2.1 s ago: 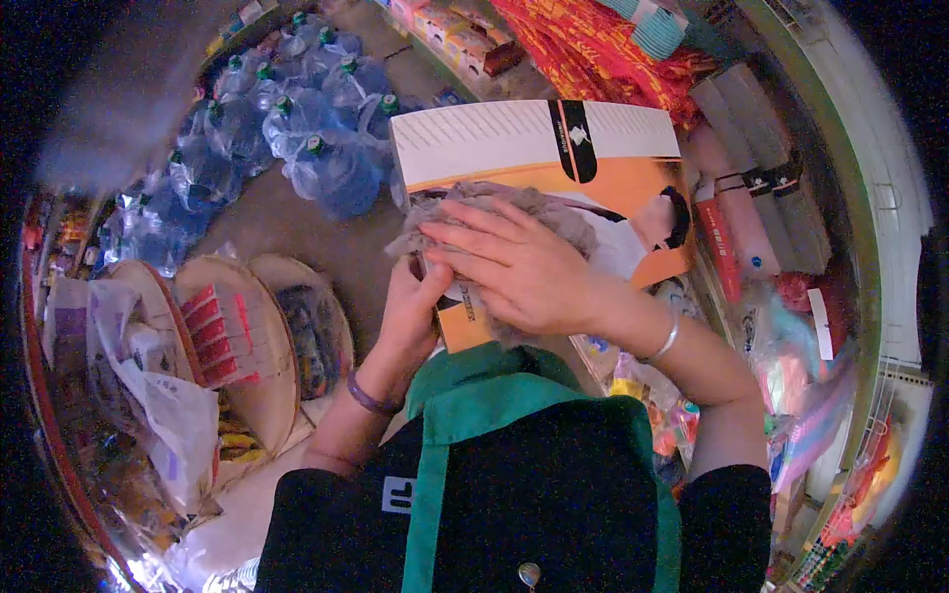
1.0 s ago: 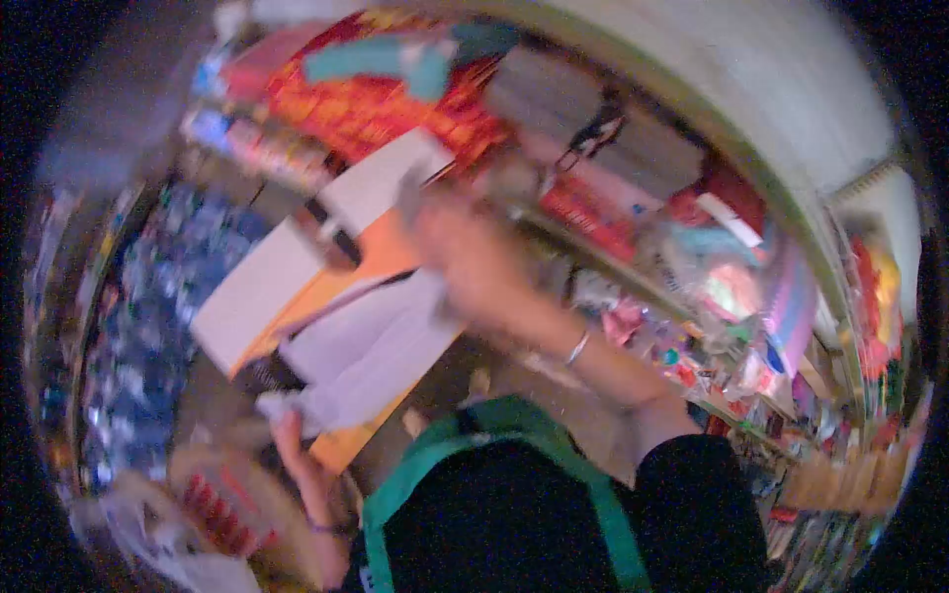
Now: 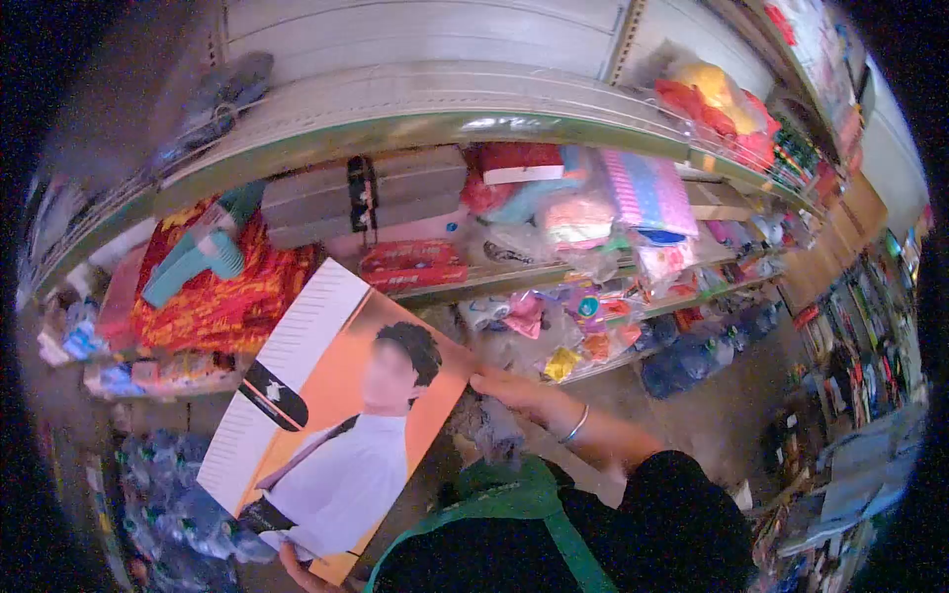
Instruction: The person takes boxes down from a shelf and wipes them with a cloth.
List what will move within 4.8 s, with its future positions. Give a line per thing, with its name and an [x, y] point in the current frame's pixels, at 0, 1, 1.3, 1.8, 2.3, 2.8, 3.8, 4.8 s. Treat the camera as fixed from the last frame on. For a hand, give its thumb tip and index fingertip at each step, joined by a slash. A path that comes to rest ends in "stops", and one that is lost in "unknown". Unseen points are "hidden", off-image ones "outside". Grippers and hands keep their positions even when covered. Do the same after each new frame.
orange and white shirt box: [338, 423] [646, 94] [649, 86] [624, 76] stops
grey cleaning cloth: [486, 425] [740, 164] [731, 162] [680, 244] [476, 223] [468, 217] [448, 203] [441, 193]
left hand: [291, 543]/[272, 527] [613, 41]/[607, 64] [610, 53]/[613, 93] [454, 265]/[449, 261] [297, 226]/[275, 223] [289, 222]/[283, 220] [360, 249]/[332, 220] [284, 204]/[267, 194]
right hand: [468, 378]/[445, 360] [757, 116]/[730, 115] [736, 111]/[715, 119] [677, 213]/[660, 207] [463, 166]/[449, 186] [458, 163]/[445, 171] [462, 142]/[443, 156] [454, 146]/[442, 150]

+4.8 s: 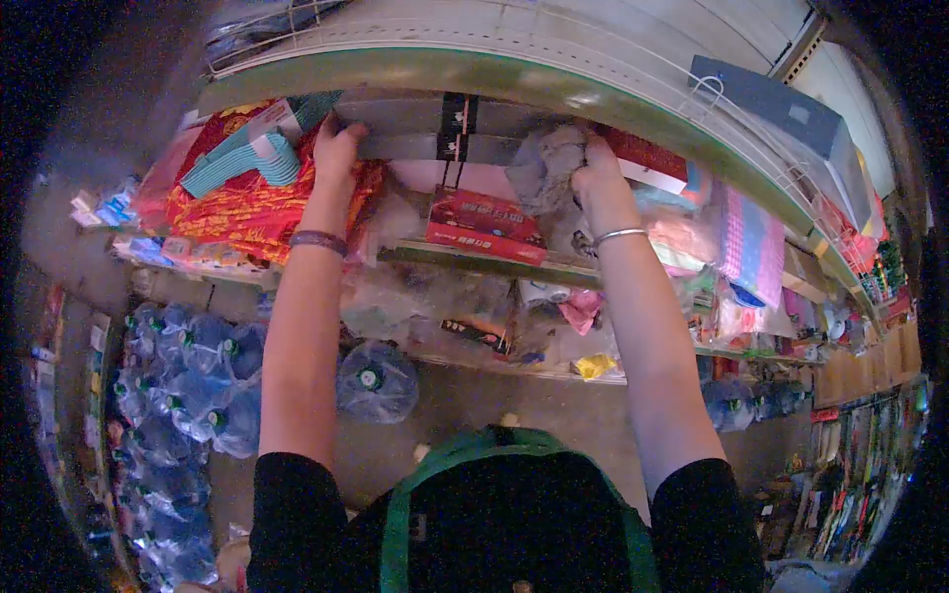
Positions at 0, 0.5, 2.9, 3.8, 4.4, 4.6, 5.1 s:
grey cleaning cloth: [546, 168] [548, 183] [482, 207] [508, 206] [508, 206] [506, 207] [510, 216]
orange and white shirt box: [463, 117] [464, 119] [454, 144] [467, 126] [483, 130] [482, 131] [470, 128]
orange and white shirt box: [457, 148] [457, 148] [455, 162] [455, 169] [457, 168] [456, 168] [471, 149]
left hand: [361, 127]/[345, 110] [332, 99]/[341, 100] [313, 111]/[342, 113] [445, 118]/[449, 113] [483, 116]/[478, 105] [480, 114]/[468, 105] [461, 70]/[466, 68]
right hand: [577, 120]/[562, 120] [574, 136]/[561, 135] [493, 154]/[483, 155] [531, 155]/[518, 155] [533, 158]/[525, 158] [534, 156]/[528, 160] [545, 167]/[541, 168]

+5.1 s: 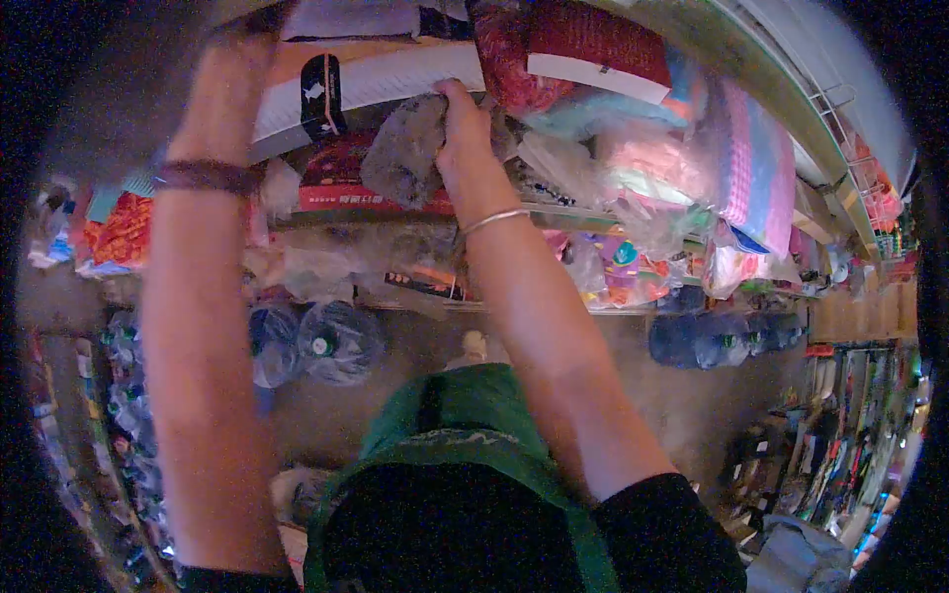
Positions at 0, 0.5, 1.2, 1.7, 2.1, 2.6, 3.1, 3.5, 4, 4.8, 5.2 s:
grey cleaning cloth: [406, 151] [406, 135] [436, 137] [472, 196] [675, 292] [699, 319] [789, 253] [774, 218] [765, 243] [451, 147] [443, 232]
orange and white shirt box: [330, 48] [310, 52] [258, 91] [284, 77] [256, 96] [259, 84] [255, 85] [255, 89] [256, 83] [261, 69] [321, 59]
orange and white shirt box: [356, 71] [342, 104] [359, 121] [374, 128] [388, 92] [388, 92] [388, 92] [388, 92] [388, 92] [362, 83] [374, 107]
pink and blue patterned fabric in plastic bag: [753, 170] [753, 170] [753, 170] [753, 170] [742, 243] [754, 284] [792, 186] [794, 176] [795, 189] [842, 165] hidden
left hand: outside [264, 27]/[280, 22] [168, 110]/[184, 96] [131, 140]/[122, 120] [183, 105]/[199, 87] [163, 97]/[185, 96] [171, 102]/[186, 106] [166, 108]/[173, 116] [199, 108]/[162, 92] [153, 95]/[175, 76] [172, 67]/[196, 54]
right hand: [447, 75]/[448, 78] [449, 65]/[439, 66] [466, 68]/[447, 70] [495, 110]/[478, 111] [692, 264]/[681, 254] [708, 300]/[716, 295] [798, 214]/[794, 221] [811, 191]/[780, 184] [792, 209]/[794, 212] [464, 47]/[448, 68] [476, 122]/[469, 125]

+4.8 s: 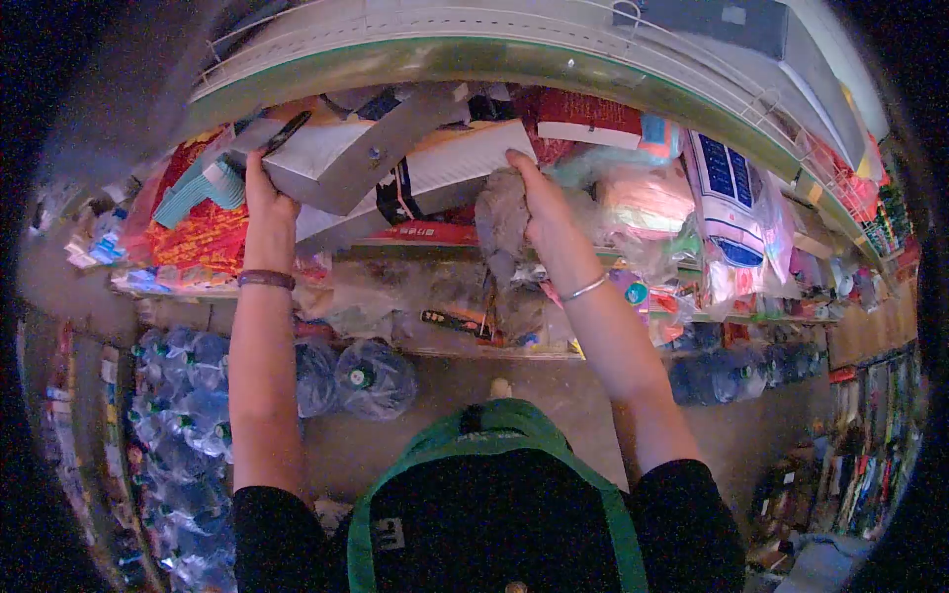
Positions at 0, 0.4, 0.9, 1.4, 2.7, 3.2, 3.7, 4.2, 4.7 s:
grey cleaning cloth: [503, 222] [498, 283] [564, 341] [685, 405] [683, 416] [746, 346] [627, 256] [543, 365] [529, 380]
orange and white shirt box: [344, 141] [388, 141] [314, 194] [285, 211] [595, 228] stops
orange and white shirt box: [430, 166] [442, 187] [469, 241] [577, 307] [569, 321] [550, 352] [541, 388] [543, 419] [556, 424]
left hand: [261, 144]/[277, 132] [280, 125]/[299, 118] [242, 163]/[260, 157] [252, 202]/[271, 194] [428, 357]/[430, 306] [481, 404]/[455, 359] [490, 449]/[461, 388] [482, 478]/[455, 419] [513, 474]/[477, 409]
right hand: [512, 151]/[500, 163] [522, 208]/[516, 207] [588, 282]/[581, 266] [730, 349]/[716, 327] [719, 372]/[700, 351] [773, 301]/[747, 290] [618, 290]/[609, 260] [553, 359]/[536, 336] [554, 380]/[541, 353]

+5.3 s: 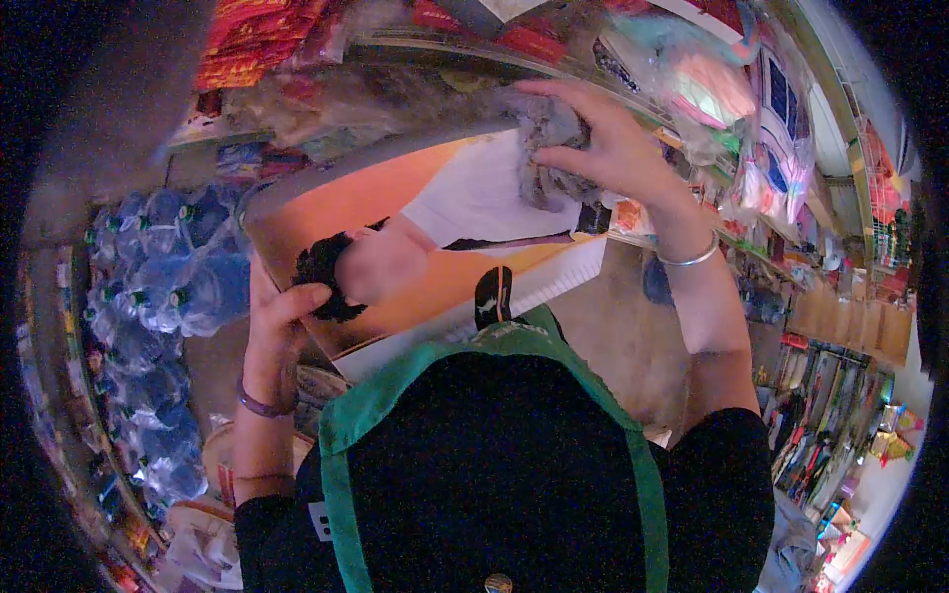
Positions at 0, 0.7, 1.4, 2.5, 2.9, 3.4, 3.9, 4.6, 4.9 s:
grey cleaning cloth: [549, 145] [534, 146] [525, 151] [510, 160] [340, 248] [409, 212] [581, 153] [553, 221] [539, 199]
orange and white shirt box: [433, 245] [427, 244] [425, 245] [426, 252] [448, 282] [448, 266] [450, 245] [418, 215] [392, 207]
left hand: [326, 295]/[321, 214] [321, 294]/[310, 216] [323, 287]/[311, 204] [334, 295]/[317, 213] [387, 293]/[347, 203] [375, 296]/[342, 209] [336, 294]/[319, 221] [298, 282]/[291, 223] [264, 303]/[251, 247]
right hand: [546, 154]/[532, 89] [519, 144]/[509, 105] [509, 137]/[500, 106] [506, 144]/[493, 111] [309, 226]/[292, 173] [408, 211]/[396, 165] [565, 116]/[562, 114] [565, 188]/[558, 186] [554, 173]/[546, 172]

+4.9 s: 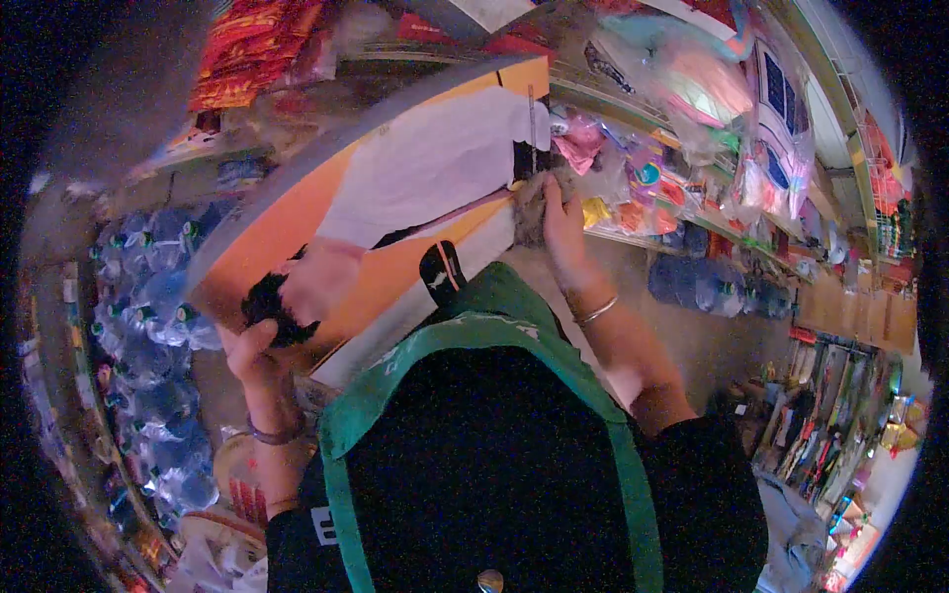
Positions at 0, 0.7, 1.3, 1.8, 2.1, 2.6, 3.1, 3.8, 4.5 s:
grey cleaning cloth: [537, 208] [266, 341] [181, 254] [221, 356] [110, 204] [128, 407] [111, 384] [138, 324] [68, 409]
orange and white shirt box: [389, 222] [153, 244] [109, 337] [78, 370] [82, 387] [79, 414] [85, 385] [101, 339] [199, 275]
left hand: [265, 322]/[250, 266] [189, 433]/[172, 390] [162, 442]/[151, 399] [131, 446]/[121, 398] [145, 457]/[138, 420] [128, 444]/[131, 427] [136, 435]/[123, 388] [157, 435]/[150, 377] [248, 409]/[208, 353]
right hand: [551, 181]/[543, 179] [245, 326]/[243, 299] [160, 277]/[129, 222] [200, 360]/[201, 306] [79, 201]/[97, 182] [158, 453]/[124, 380] [110, 375]/[55, 342] [186, 323]/[103, 316] unknown

